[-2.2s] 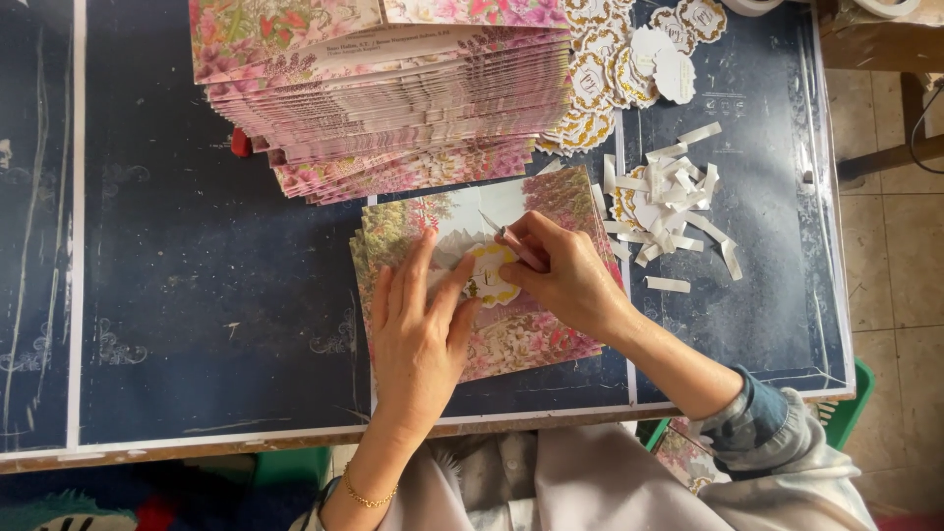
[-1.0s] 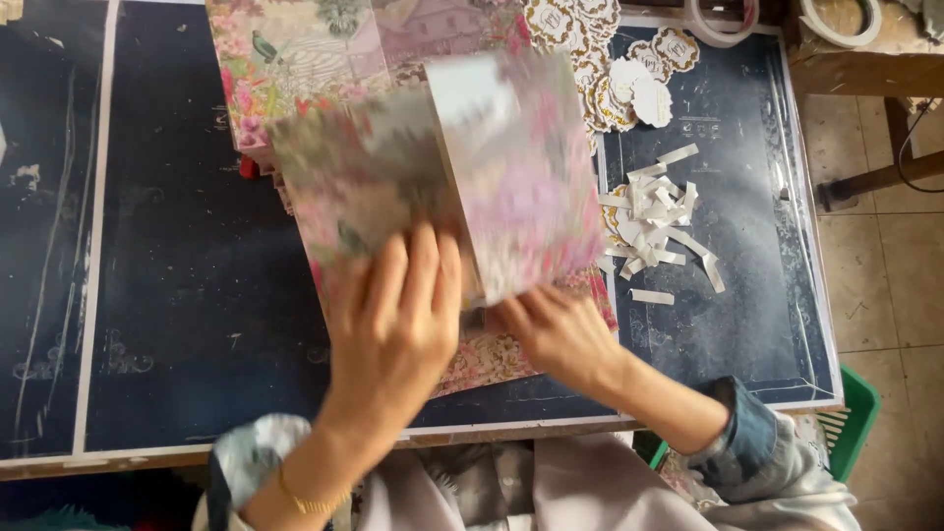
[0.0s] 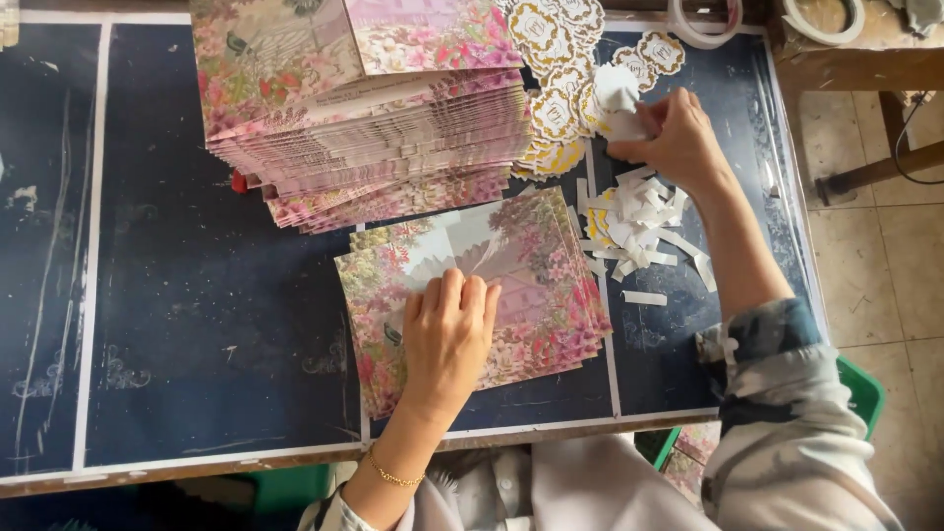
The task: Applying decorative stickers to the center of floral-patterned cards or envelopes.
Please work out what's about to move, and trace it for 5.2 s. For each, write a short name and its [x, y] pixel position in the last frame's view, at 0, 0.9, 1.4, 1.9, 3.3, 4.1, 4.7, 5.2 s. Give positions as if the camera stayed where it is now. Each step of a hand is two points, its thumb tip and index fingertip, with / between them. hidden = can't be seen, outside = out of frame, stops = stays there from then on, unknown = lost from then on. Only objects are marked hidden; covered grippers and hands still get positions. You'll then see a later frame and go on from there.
pink craft knife: [526, 285] [487, 268] [560, 261] [534, 265] [497, 268] [457, 304] [558, 345] [644, 78]
floral folded card: [354, 37] [354, 37] [354, 37] [354, 37] [354, 37] [355, 42] [457, 304] [472, 298]
gold-edged monogram sticker: [625, 124] [480, 258] [478, 262] [487, 284] [461, 291] [456, 295] hidden hidden
left hand: [497, 285]/[474, 296] [477, 279]/[479, 305] [473, 282]/[486, 316] [431, 314]/[432, 263] [445, 305]/[441, 273] [336, 75]/outside [461, 364]/[467, 327] [510, 298]/[489, 303]
right hand: [612, 149]/[654, 121] [510, 301]/[478, 250] [533, 290]/[558, 276] [517, 282]/[524, 272] [488, 291]/[486, 272] [464, 317]/[467, 285] [569, 337]/[545, 318] [606, 103]/[633, 87]

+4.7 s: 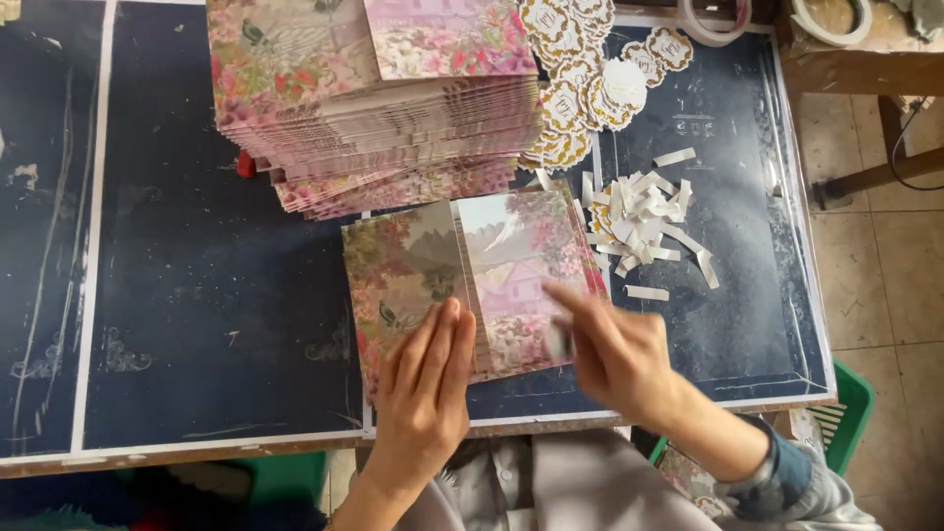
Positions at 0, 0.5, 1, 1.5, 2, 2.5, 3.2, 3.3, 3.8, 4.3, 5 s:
pink craft knife: [561, 336] [649, 75] [707, 104] [572, 233] [489, 294] [550, 278] [509, 268] [510, 266] [501, 269] [492, 262] [461, 302]
gold-edged monogram sticker: [624, 83] [624, 85] [646, 124] [490, 263] [504, 267] [493, 267] [467, 292] [468, 289] [462, 291] stops
left hand: [464, 352]/[471, 316] [513, 290]/[491, 294] [507, 286]/[492, 292] [479, 281]/[474, 299] [488, 286]/[483, 302] [474, 277]/[467, 305] [430, 302]/[408, 255] [434, 298]/[411, 254] [443, 301]/[412, 254] [452, 303]/[412, 255] [375, 231]/[360, 190]
right hand: [571, 328]/[548, 309] [611, 99]/[638, 84] [646, 127]/[671, 134] [561, 261]/[559, 231] [529, 306]/[492, 262] [532, 289]/[548, 273] [490, 291]/[500, 275] [482, 291]/[493, 276] [479, 294]/[484, 266] [471, 291]/[477, 259] [477, 307]/[466, 276]

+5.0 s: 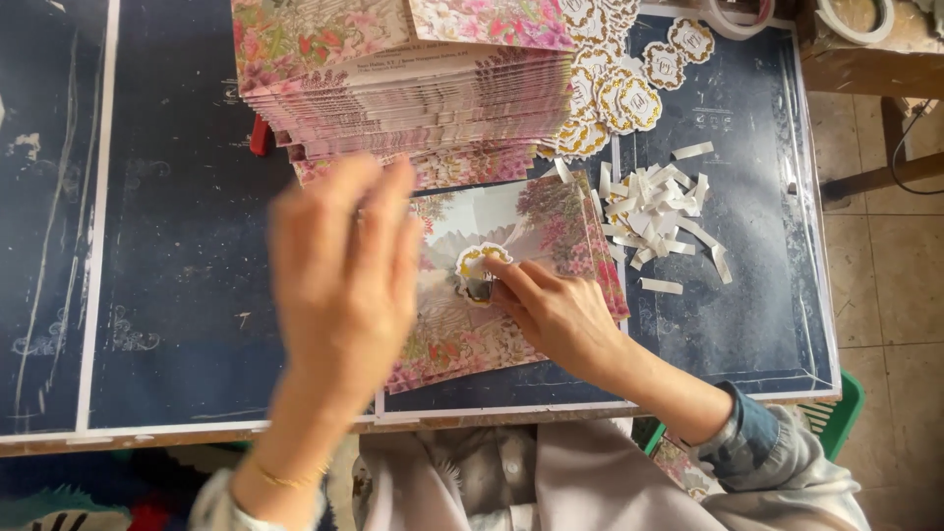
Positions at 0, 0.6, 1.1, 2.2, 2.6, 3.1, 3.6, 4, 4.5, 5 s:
pink craft knife: [481, 289] [481, 294] [486, 292] [546, 279] [657, 95] [634, 97] [595, 191] [507, 268] [604, 212] [635, 198]
floral folded card: [401, 24] [401, 24] outside [491, 275] [493, 278] stops
gold-edged monogram sticker: [636, 106] [636, 106] [636, 106] [636, 106] [636, 106] [624, 120] [555, 230] [487, 244] [489, 251] [493, 249]
right hand: [496, 294]/[487, 262] [498, 293]/[488, 261] [506, 291]/[486, 249] [547, 299]/[547, 251] [622, 123]/[661, 124] [630, 123]/[664, 118] [569, 229]/[589, 240] [525, 289]/[502, 241] [598, 252]/[595, 193] [624, 219]/[639, 181]

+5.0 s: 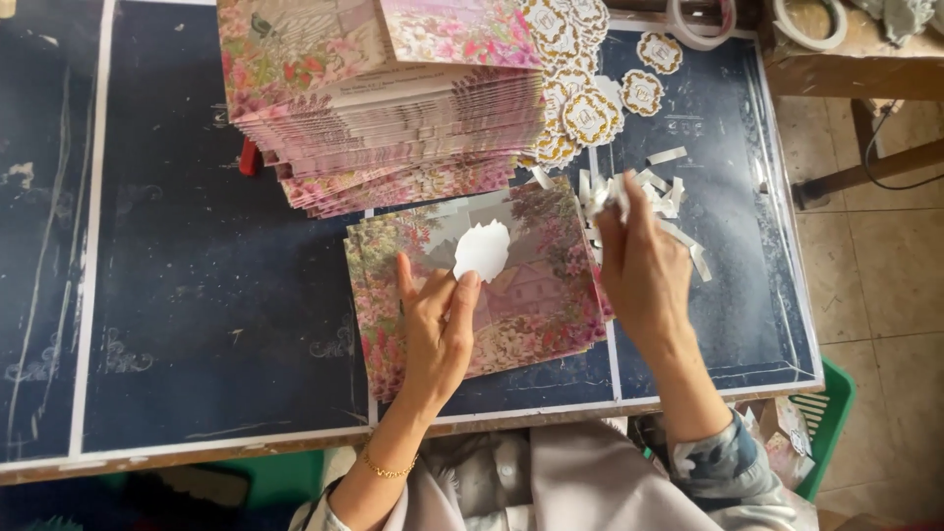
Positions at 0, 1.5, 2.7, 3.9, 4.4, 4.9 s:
pink craft knife: [615, 199] [570, 213] [528, 257] [521, 264] [497, 266] [486, 292]
floral folded card: [381, 32] [381, 32] [381, 32] [381, 32] [381, 32] [434, 179]
gold-edged monogram sticker: [481, 252] [581, 255] [491, 273] [488, 270] [485, 277] [499, 289]
left hand: [473, 278]/[486, 298] [480, 304]/[462, 257] [457, 306]/[448, 265] [467, 298]/[464, 267] [480, 305]/[465, 266] unknown
right hand: [606, 220]/[618, 183] [546, 243]/[559, 254] [514, 275]/[511, 251] [516, 276]/[545, 276] [512, 282]/[515, 276] [495, 314]/[497, 268]

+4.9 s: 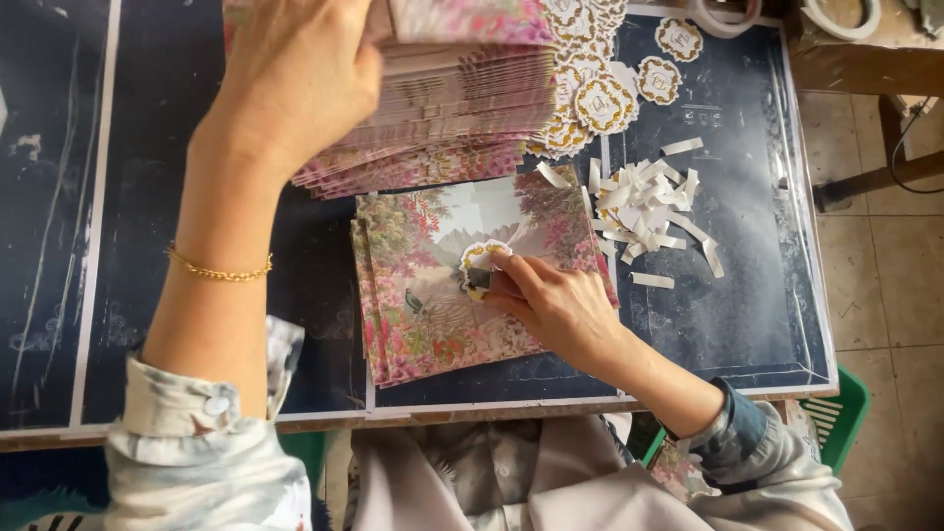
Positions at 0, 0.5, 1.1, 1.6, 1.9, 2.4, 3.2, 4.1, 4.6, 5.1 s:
pink craft knife: [481, 277] hidden hidden [596, 117] [585, 137] [604, 103] [694, 73] [682, 92] [693, 93] [627, 139]
floral folded card: [445, 143] [477, 275] stops
gold-edged monogram sticker: [602, 105] [602, 105] [601, 100] [597, 101] [596, 117] [592, 124] [579, 136] stops
gold-edged monogram sticker: [658, 80] [658, 80] [658, 80] [658, 80] [658, 80] [658, 80] [658, 86] [658, 118] [667, 127] [616, 110]
right hand: [489, 299]/[492, 253] [539, 419]/[551, 422] [588, 127]/[619, 107] [603, 128]/[616, 138] [604, 127]/[623, 136] [581, 145]/[613, 112] [660, 96]/[684, 67] [649, 137]/[677, 110] [667, 123]/[696, 121] [624, 156]/[633, 148]

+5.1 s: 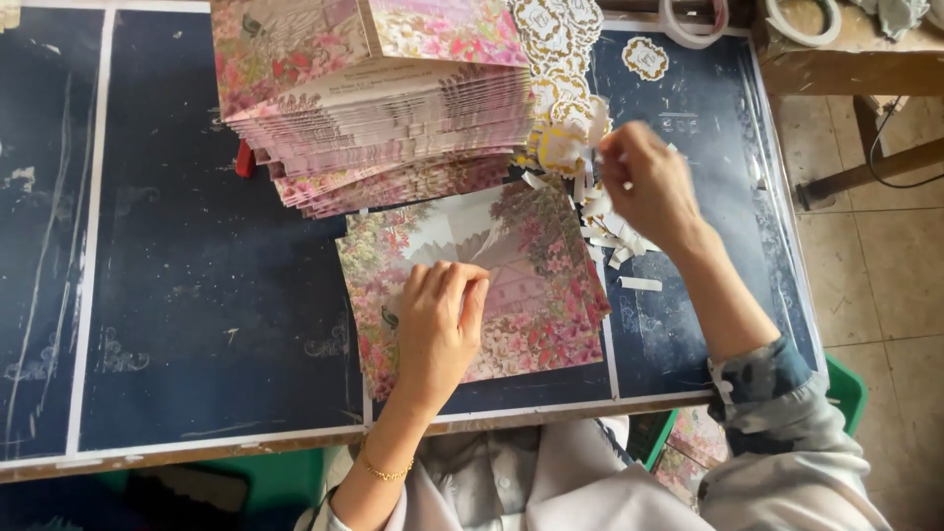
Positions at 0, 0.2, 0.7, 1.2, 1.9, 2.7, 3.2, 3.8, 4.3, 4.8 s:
pink craft knife: [605, 152] [580, 171] [578, 184] [480, 300] hidden hidden [535, 242] [511, 264] [504, 263] [493, 261]
gold-edged monogram sticker: [558, 149] [557, 140] [575, 155] [468, 257] [477, 272] [487, 273] [501, 268] [480, 286] stops
gold-edged monogram sticker: [587, 127] [569, 140] stops
left hand: [483, 285]/[485, 286] [484, 286]/[486, 284] [478, 278]/[483, 277] [457, 273]/[457, 296] [467, 305]/[471, 243] [491, 308]/[473, 242] [429, 313]/[430, 266] [438, 292]/[434, 255] [456, 298]/[433, 256] [458, 298]/[433, 258]
right hand: [603, 168]/[610, 160] [572, 184]/[595, 183] [604, 163]/[606, 175] [497, 293]/[495, 271] [504, 310]/[465, 275] [569, 259]/[593, 253] [512, 265]/[547, 274] [498, 282]/[492, 255] [499, 281]/[500, 267] [494, 279]/[494, 265]

